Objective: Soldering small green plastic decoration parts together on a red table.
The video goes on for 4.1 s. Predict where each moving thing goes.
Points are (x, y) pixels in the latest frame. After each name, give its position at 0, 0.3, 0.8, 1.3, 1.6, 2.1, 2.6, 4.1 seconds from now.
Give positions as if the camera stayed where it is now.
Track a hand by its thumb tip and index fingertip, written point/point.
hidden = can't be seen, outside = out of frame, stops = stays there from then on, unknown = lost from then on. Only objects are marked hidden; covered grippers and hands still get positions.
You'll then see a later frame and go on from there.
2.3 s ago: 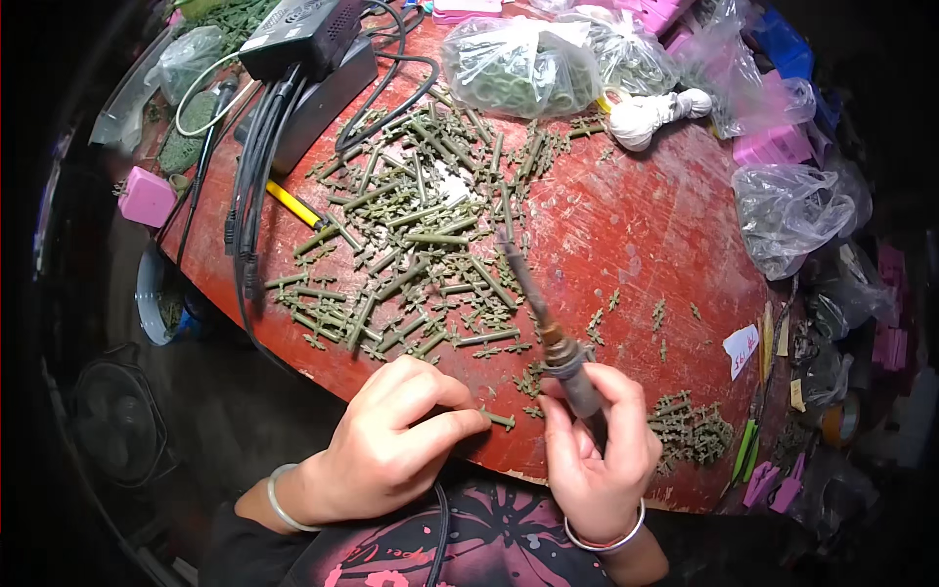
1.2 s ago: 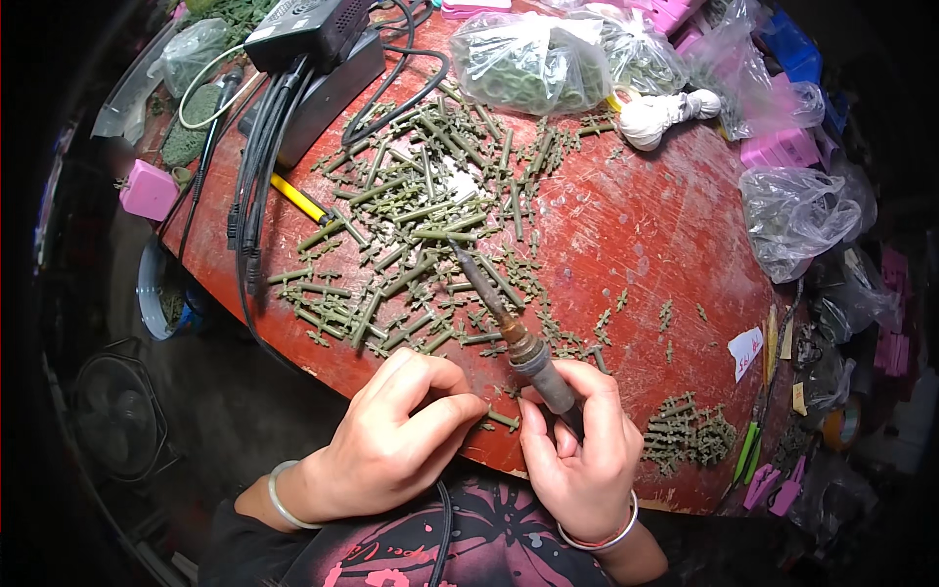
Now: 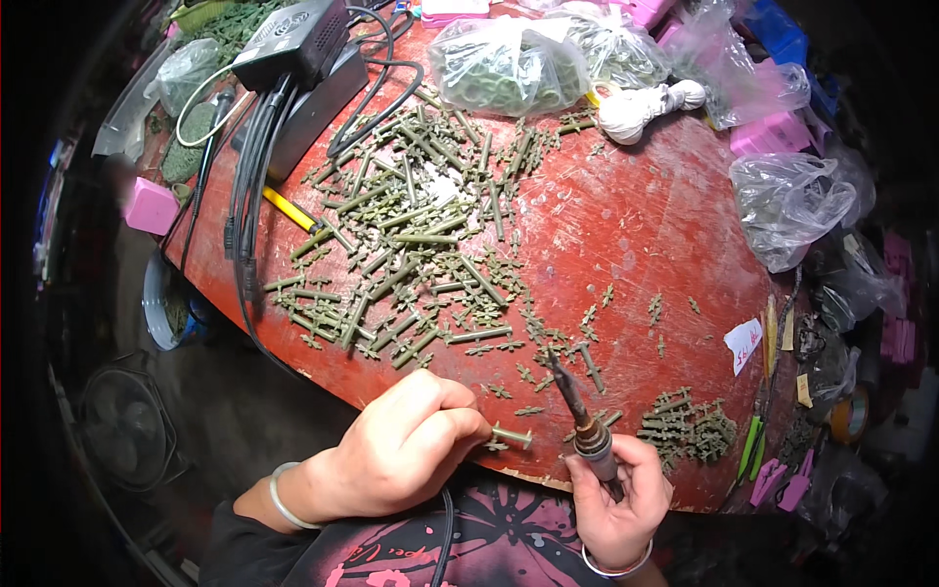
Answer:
soldering iron: (590, 434) (570, 411) (560, 414) (763, 437) (633, 445) (602, 460) (604, 461) (608, 468)
green plastic rod: (511, 436) (532, 436) (527, 447) (600, 428) stops
green plastic rod: (480, 335) (480, 335) (480, 335) (483, 337) (489, 353) (517, 441) (528, 444) (527, 441)
long green plastic sprig: (494, 348) (494, 348) (494, 348) (493, 351) (498, 367) (522, 450) (532, 454) (531, 451)
long green plastic sprig: (494, 445) (514, 441) (547, 435) (582, 426) stops
left hand: (467, 426)/(477, 420) (505, 451)/(500, 438) (507, 463)/(501, 444) (444, 354)/(447, 335) (449, 371)/(450, 359) (468, 453)/(490, 438) (485, 458)/(506, 444) (488, 456)/(505, 445)
right hand: (561, 461)/(597, 438) (522, 455)/(572, 414) (520, 453)/(560, 421) (728, 430)/(759, 409) (607, 462)/(633, 449) (581, 480)/(609, 465) (578, 477)/(606, 463) (582, 488)/(620, 462)

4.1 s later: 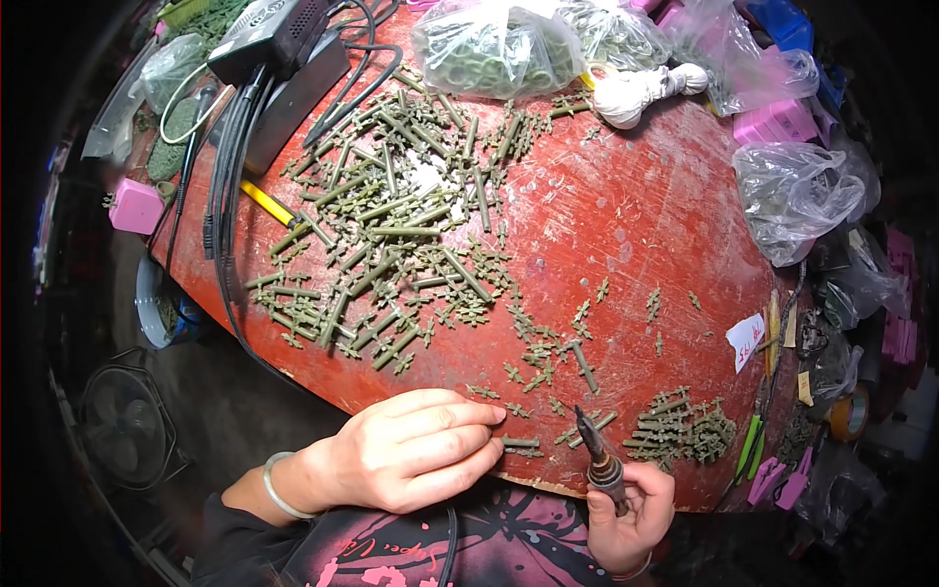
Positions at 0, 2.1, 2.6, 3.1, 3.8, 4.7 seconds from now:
soldering iron: (603, 468) (576, 467) (577, 467) (579, 467) (595, 469) (602, 468)
green plastic rod: (518, 442) hidden (496, 418) (497, 418) (498, 423) (506, 439)
long green plastic sprig: (522, 452) hidden (500, 435) (500, 436) (502, 440) (510, 455)

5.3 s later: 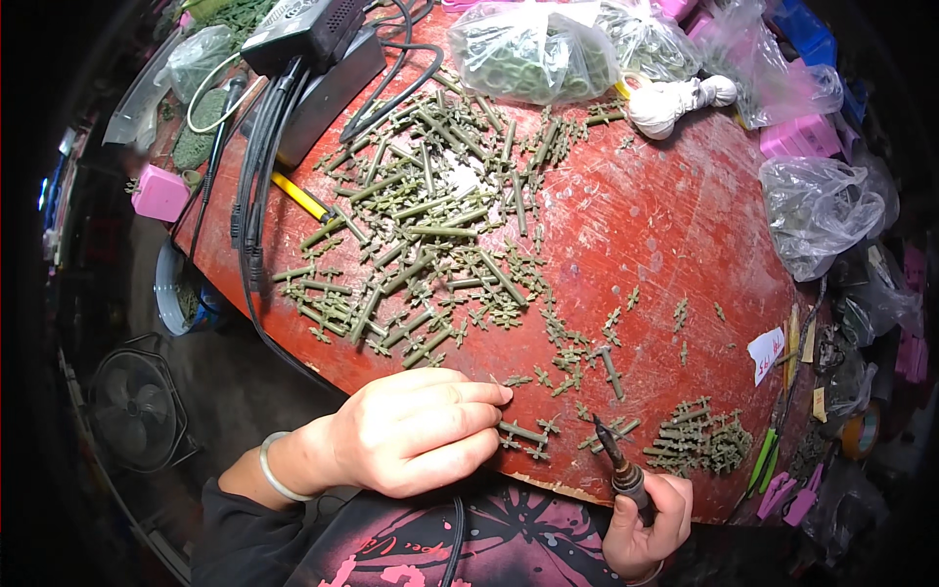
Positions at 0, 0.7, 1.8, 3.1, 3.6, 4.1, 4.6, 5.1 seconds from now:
soldering iron: (625, 474) (625, 474) (600, 458) hidden (586, 452) (588, 452) (592, 453) (613, 456)
green plastic rod: (522, 433) (528, 414) (516, 413) (520, 399) (520, 399) (522, 397) (524, 395) (531, 394)
long green plastic sprig: (525, 449) (531, 431) (523, 426) (526, 412) (526, 411) (527, 410) (529, 408) (540, 407)
left hand: (475, 444)/(483, 430) (486, 429)/(495, 418) (466, 428)/(490, 419) (482, 421)/(509, 406) (484, 419)/(509, 405) (483, 419)/(507, 405) (483, 419)/(507, 403) (486, 430)/(504, 402)
right hand: (615, 493)/(641, 476) (619, 492)/(643, 476) (593, 479)/(623, 458) unknown

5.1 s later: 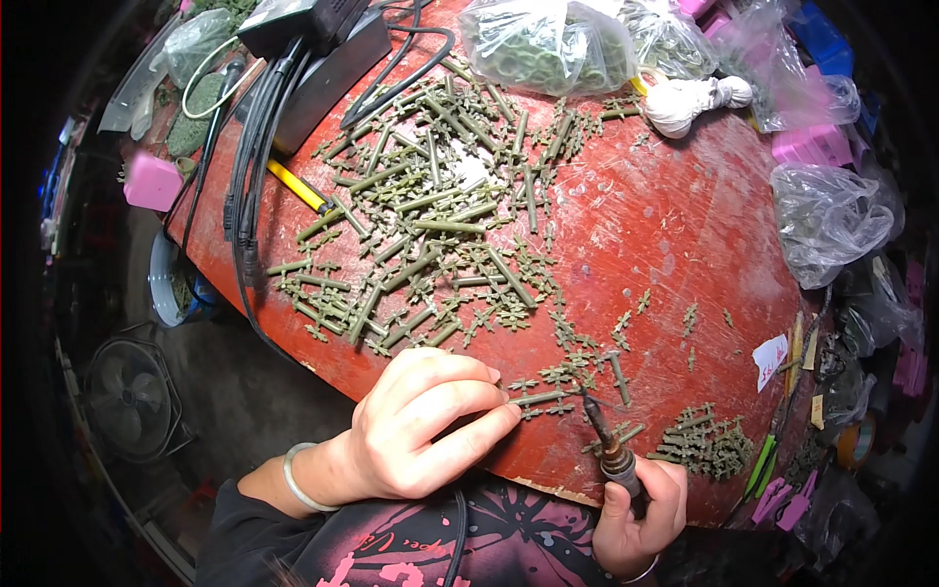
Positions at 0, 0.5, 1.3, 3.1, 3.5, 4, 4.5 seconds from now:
soldering iron: (615, 459) (629, 453) (633, 453) (683, 499) stops
green plastic rod: (628, 436) (628, 436) (628, 436) (628, 436) (623, 445) (546, 440) (543, 438)
long green plastic sprig: (619, 429) (619, 429) (619, 429) (619, 429) (586, 427) (544, 424) (544, 422)
left hand: (488, 433)/(509, 405) (479, 419)/(504, 413) (481, 413)/(499, 402) (541, 410)/(549, 396) (564, 470)/(600, 445) (495, 431)/(522, 426) (491, 432)/(512, 420)
right hand: (602, 480)/(630, 460) (607, 477)/(640, 455) (618, 480)/(646, 461) (662, 515)/(680, 499) (658, 511)/(676, 494) stops

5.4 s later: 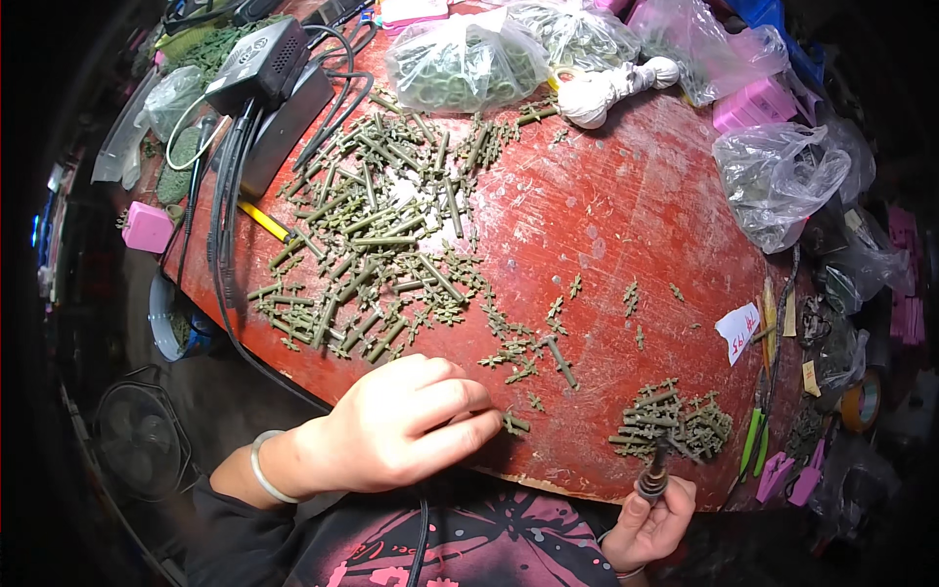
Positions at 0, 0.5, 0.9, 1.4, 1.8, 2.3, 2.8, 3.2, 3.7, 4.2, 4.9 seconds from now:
soldering iron: (653, 480) (618, 471) (613, 472) (600, 470) (596, 468) (595, 468) (589, 468) (590, 468) (592, 468) hidden hidden
green plastic rod: (514, 423) (511, 425) (510, 423) (527, 426) (530, 419) stops
left hand: (466, 434)/(495, 415) (471, 433)/(488, 416) (467, 434)/(482, 409) (484, 424)/(510, 403) (476, 425)/(513, 394) (468, 443)/(507, 405) (476, 443)/(509, 405) stops
right hand: (631, 498)/(656, 475) (603, 490)/(637, 466) (598, 489)/(632, 464) (590, 488)/(621, 464) stops

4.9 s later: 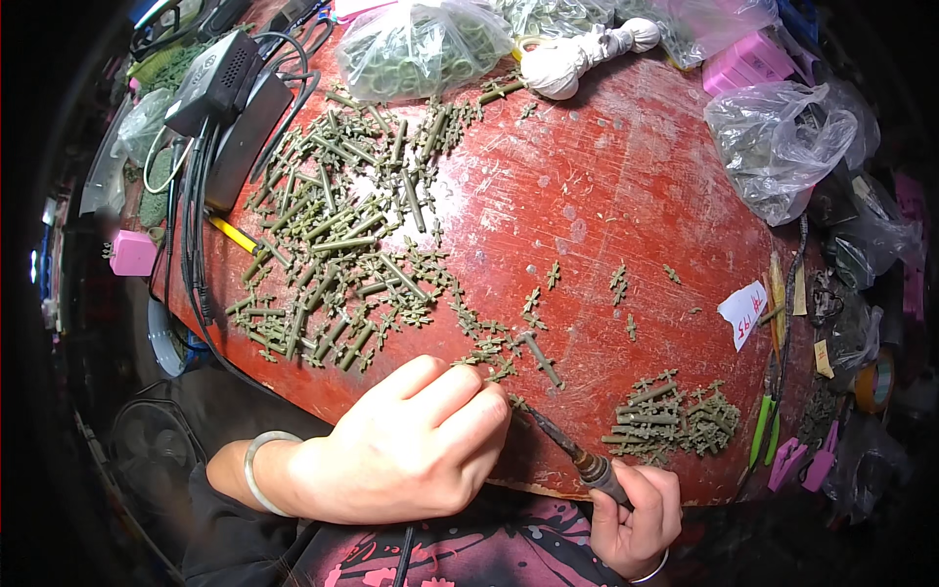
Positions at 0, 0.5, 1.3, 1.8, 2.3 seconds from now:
left hand: (459, 446)/(485, 410) (452, 453)/(481, 413) (470, 397)/(495, 375) (474, 398)/(504, 378) (478, 392)/(497, 378)

